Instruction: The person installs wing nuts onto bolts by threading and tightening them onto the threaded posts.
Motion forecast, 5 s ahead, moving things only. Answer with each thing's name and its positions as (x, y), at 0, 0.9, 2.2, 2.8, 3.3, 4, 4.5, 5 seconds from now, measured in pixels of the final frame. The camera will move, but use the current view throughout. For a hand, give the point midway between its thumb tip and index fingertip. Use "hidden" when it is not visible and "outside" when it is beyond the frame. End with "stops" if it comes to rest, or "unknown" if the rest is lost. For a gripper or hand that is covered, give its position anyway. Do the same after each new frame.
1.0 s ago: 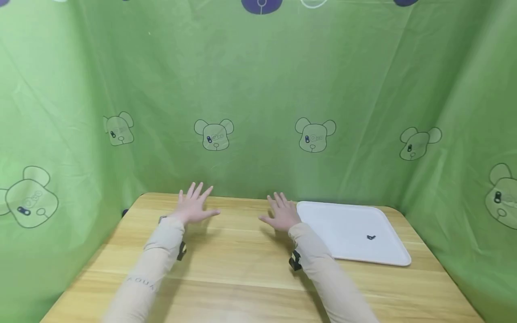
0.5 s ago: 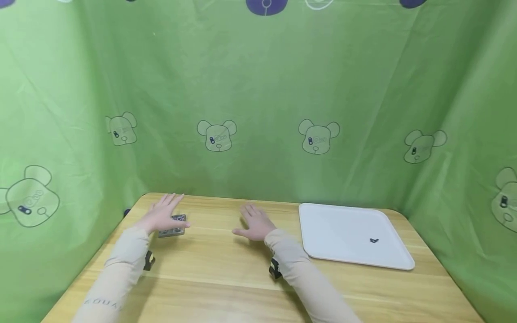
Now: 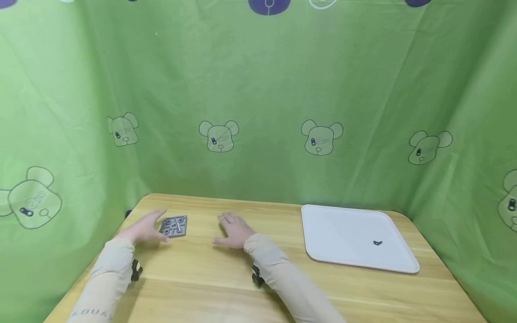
gray square bolt plate: (174, 226) (177, 228) (203, 238) (230, 243) (256, 248) (272, 254) stops
left hand: (183, 223) (181, 230) (207, 239) (233, 243) (258, 247) (274, 253) stops
right hand: (229, 226) (207, 229) (224, 236) (250, 241) (276, 247) (294, 253) (315, 246) (363, 227)

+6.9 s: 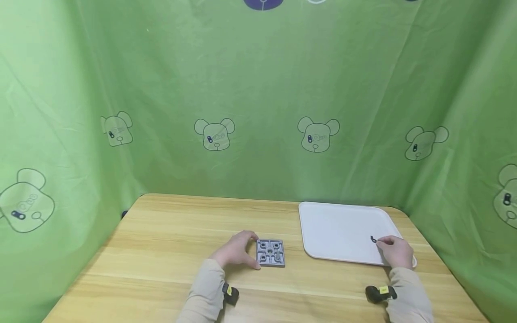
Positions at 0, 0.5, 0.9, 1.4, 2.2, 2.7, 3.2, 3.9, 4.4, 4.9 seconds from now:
black wing nut: (374, 240) (373, 239) (370, 226) (351, 216) (303, 225) (283, 238) (278, 246) stops
right hand: (390, 240) (390, 238) (386, 226) (368, 216) (319, 223) (299, 236) (294, 243) (294, 246) stops

